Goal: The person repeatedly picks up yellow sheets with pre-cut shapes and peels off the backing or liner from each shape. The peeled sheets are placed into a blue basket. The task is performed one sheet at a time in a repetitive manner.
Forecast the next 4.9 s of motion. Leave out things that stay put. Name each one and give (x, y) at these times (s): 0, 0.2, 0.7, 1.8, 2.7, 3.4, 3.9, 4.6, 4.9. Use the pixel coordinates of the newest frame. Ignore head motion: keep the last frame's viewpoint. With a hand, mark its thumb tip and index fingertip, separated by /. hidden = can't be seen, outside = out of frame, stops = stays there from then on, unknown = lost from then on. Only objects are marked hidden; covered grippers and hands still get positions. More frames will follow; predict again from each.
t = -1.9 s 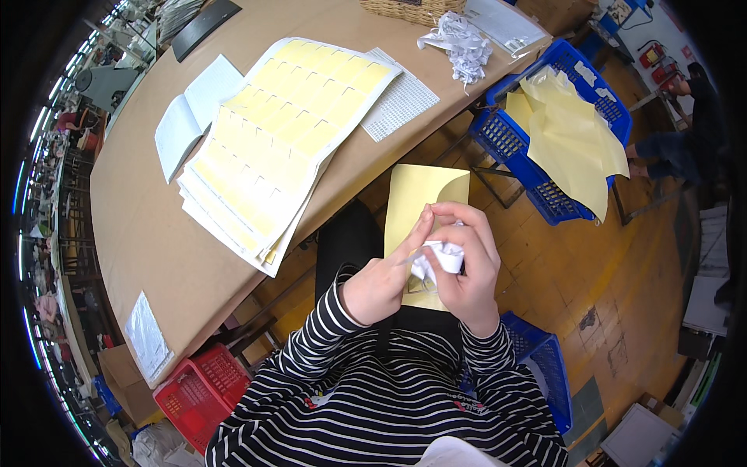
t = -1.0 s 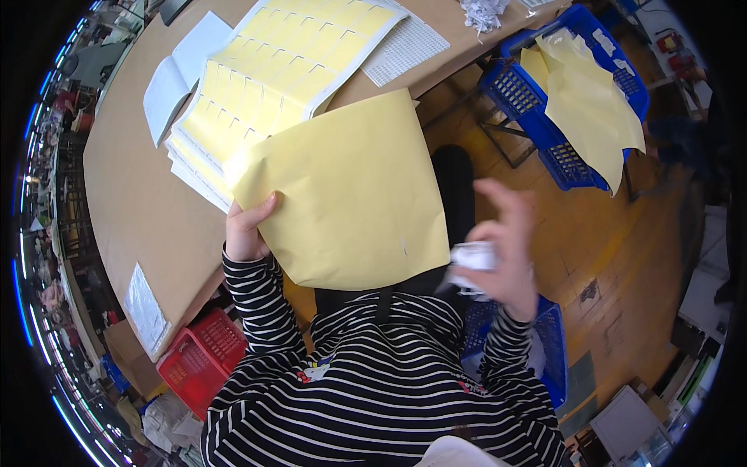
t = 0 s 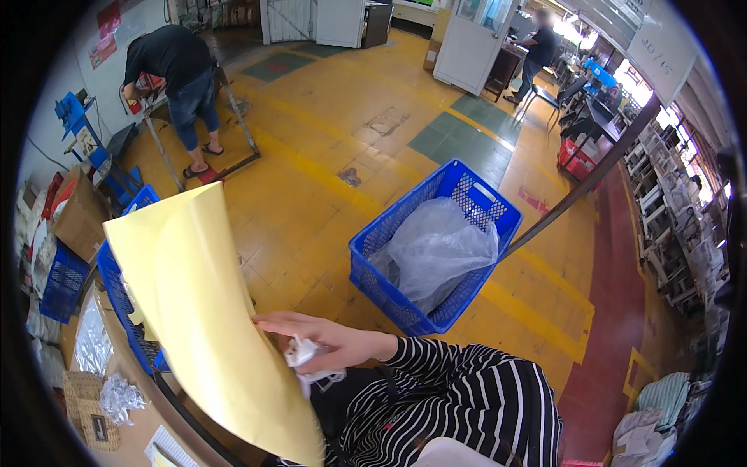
bare yellow backing sheet: (210, 321) (226, 342) (280, 407) (291, 412) hidden (274, 406) (272, 423) stops
crumpled wad of white paper strips: (308, 357) (277, 354) (288, 432) (306, 383) (281, 384) (121, 405) (127, 411) (123, 401) (123, 401)
left hand: (173, 357)/(190, 315) (205, 384)/(216, 348) (292, 466)/(284, 441) (295, 431)/(265, 439) unknown
right hand: (299, 372)/(258, 318) (275, 367)/(249, 337) (290, 435)/(287, 428) (314, 386)/(300, 381) (285, 375)/(277, 369) (109, 391)/(100, 372) (137, 404)/(118, 395) (140, 388)/(134, 388) (138, 384)/(129, 381)

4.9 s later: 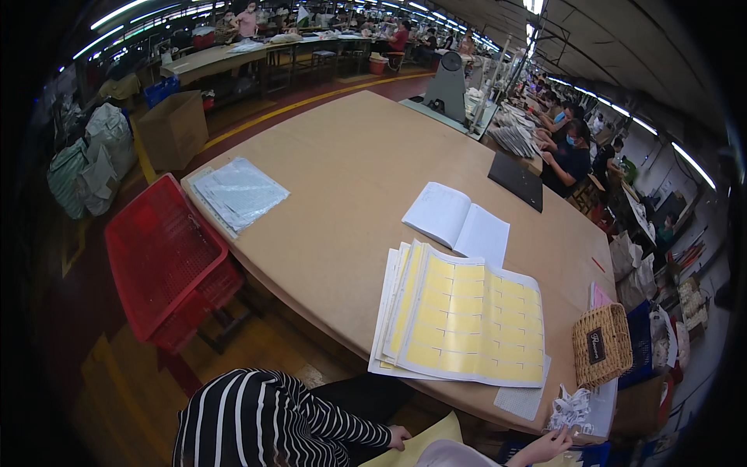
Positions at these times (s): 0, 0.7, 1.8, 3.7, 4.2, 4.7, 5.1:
bare yellow backing sheet: (420, 446) outside outside outside stops
yellow pre-cut label sheet: (475, 321) (475, 321) (475, 321) (471, 320) (475, 321) (495, 364) (501, 427)
left hand: (402, 450)/(413, 445) (409, 458)/(425, 450) (410, 434)/(415, 434) (396, 325)/(384, 319) (393, 312)/(393, 307) (478, 430)/(482, 429) outside
right hand: (553, 434)/(562, 430) (455, 462)/(482, 447) unknown

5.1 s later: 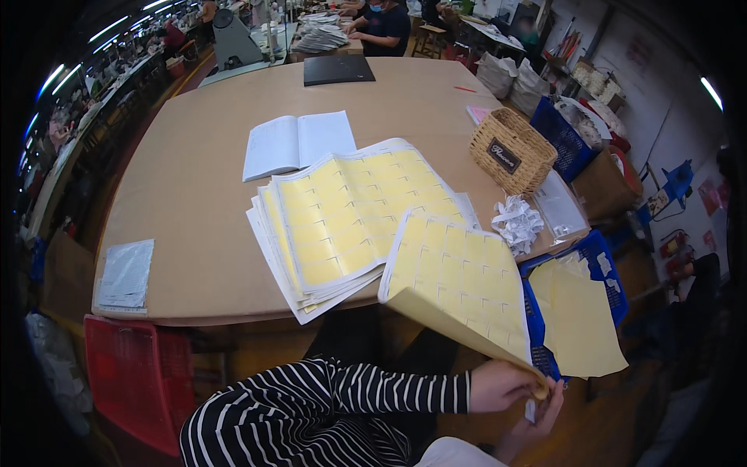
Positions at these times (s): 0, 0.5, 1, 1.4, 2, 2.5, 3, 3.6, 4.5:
yellow pre-cut label sheet: (458, 286) (517, 362) (469, 380) (455, 358) (455, 357) (454, 346) (468, 355) (449, 337) (453, 357)
bunch of white paper strips: hidden hidden hidden hidden hidden (442, 368) (466, 366) (534, 404) (437, 369)
left hand: (526, 394)/(531, 390) (518, 401)/(517, 398) (426, 362)/(423, 368) (422, 361)/(421, 366) (423, 356)/(422, 360) (429, 367)/(432, 357) (421, 351)/(432, 347) (410, 326)/(414, 330) (417, 373)/(430, 359)
right hand: (527, 395)/(549, 382) (511, 418)/(522, 407) (429, 370)/(431, 370) (423, 370)/(425, 369) (425, 367)/(427, 366) (440, 367)/(436, 362) (467, 369)/(468, 360) (541, 409)/(543, 402) (436, 367)/(442, 359)

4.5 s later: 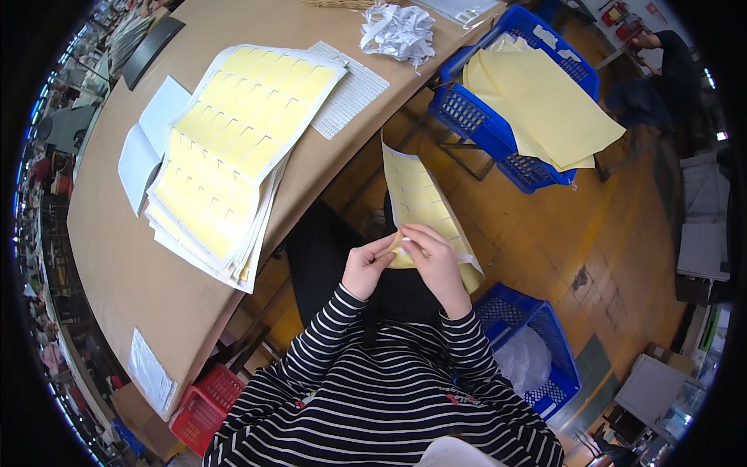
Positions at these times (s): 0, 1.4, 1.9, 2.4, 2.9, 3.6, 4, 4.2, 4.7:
yellow pre-cut label sheet: (423, 216) (449, 252) (419, 247) (424, 234) (415, 214) (411, 229) (414, 241) stops
bunch of white paper strips: (409, 243) (443, 240) (523, 247) (563, 283) (448, 249) (440, 254) (527, 267) (489, 275) (442, 285)
left hand: (395, 256)/(400, 232) (427, 272)/(427, 225) (387, 255)/(398, 239) (375, 238)/(384, 226) (405, 261)/(406, 234) (386, 262)/(394, 244) (370, 264)/(379, 246) (382, 259)/(390, 238) (391, 254)/(398, 238)
right hand: (405, 242)/(407, 228) (452, 231)/(444, 225) (544, 238)/(543, 232) (591, 277)/(593, 255) (408, 267)/(411, 256) (432, 258)/(431, 253) (555, 258)/(560, 250) (497, 274)/(501, 254) (425, 288)/(431, 276)

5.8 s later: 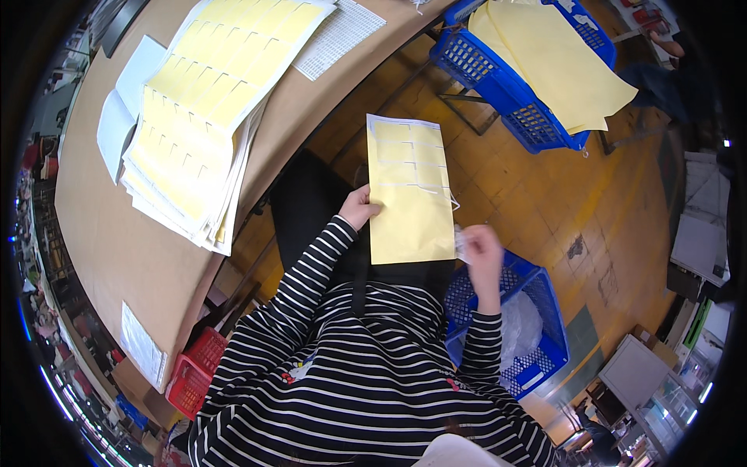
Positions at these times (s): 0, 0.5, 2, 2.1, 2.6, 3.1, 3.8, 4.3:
yellow pre-cut label sheet: (410, 191) (426, 202) (388, 192) (386, 190) (382, 192) (387, 199) (409, 201) (421, 218)
bunch of white paper strips: (463, 244) (422, 214) (519, 233) (487, 234) (490, 227) (578, 281) (623, 271) (419, 177)
left hand: (381, 209)/(388, 189) (398, 219)/(410, 203) (333, 200)/(340, 183) (333, 198)/(339, 180) (316, 203)/(328, 188) (296, 202)/(305, 192) (368, 201)/(382, 189) (388, 187)/(385, 177)
right hand: (466, 246)/(470, 243) (419, 212)/(416, 194) (538, 221)/(551, 209) (502, 219)/(520, 194) (517, 215)/(517, 208) (603, 290)/(606, 287) (642, 276)/(646, 255) (416, 172)/(417, 160)

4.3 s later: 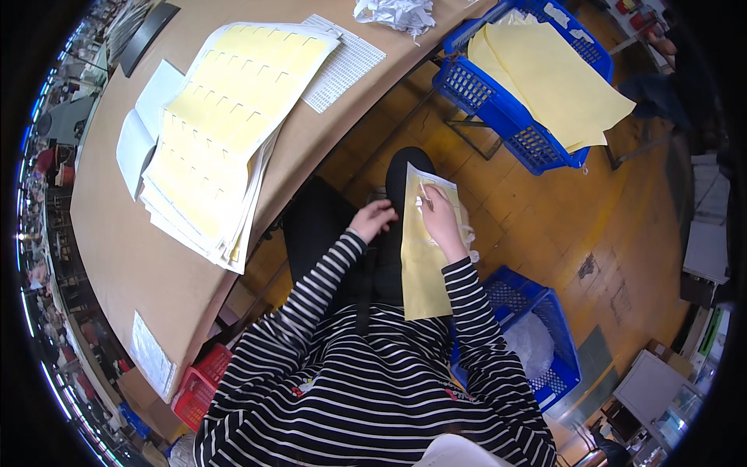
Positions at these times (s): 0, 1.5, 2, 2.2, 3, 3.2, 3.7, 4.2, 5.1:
yellow pre-cut label sheet: (427, 243) (427, 232) (434, 230) (439, 218) (444, 236) (438, 236) (431, 249) (427, 243) (443, 255)
bunch of white paper strips: (425, 203) (512, 217) (424, 212) (416, 218) (458, 219) (461, 216) (468, 221) (465, 215) (460, 237)
left hand: (395, 213)/(393, 204) (373, 202)/(380, 199) (396, 212)/(401, 208) (400, 215)/(405, 212) (422, 221)/(428, 204) (397, 214)/(402, 204) (406, 228)/(411, 219) (391, 222)/(395, 213) (408, 207)/(405, 208)
right hand: (421, 199)/(422, 187) (541, 201)/(532, 190) (424, 224)/(428, 205) (414, 220)/(415, 205) (469, 211)/(462, 205) (469, 210)/(463, 203) (487, 213)/(480, 210) (473, 212)/(471, 202) (416, 255)/(408, 241)

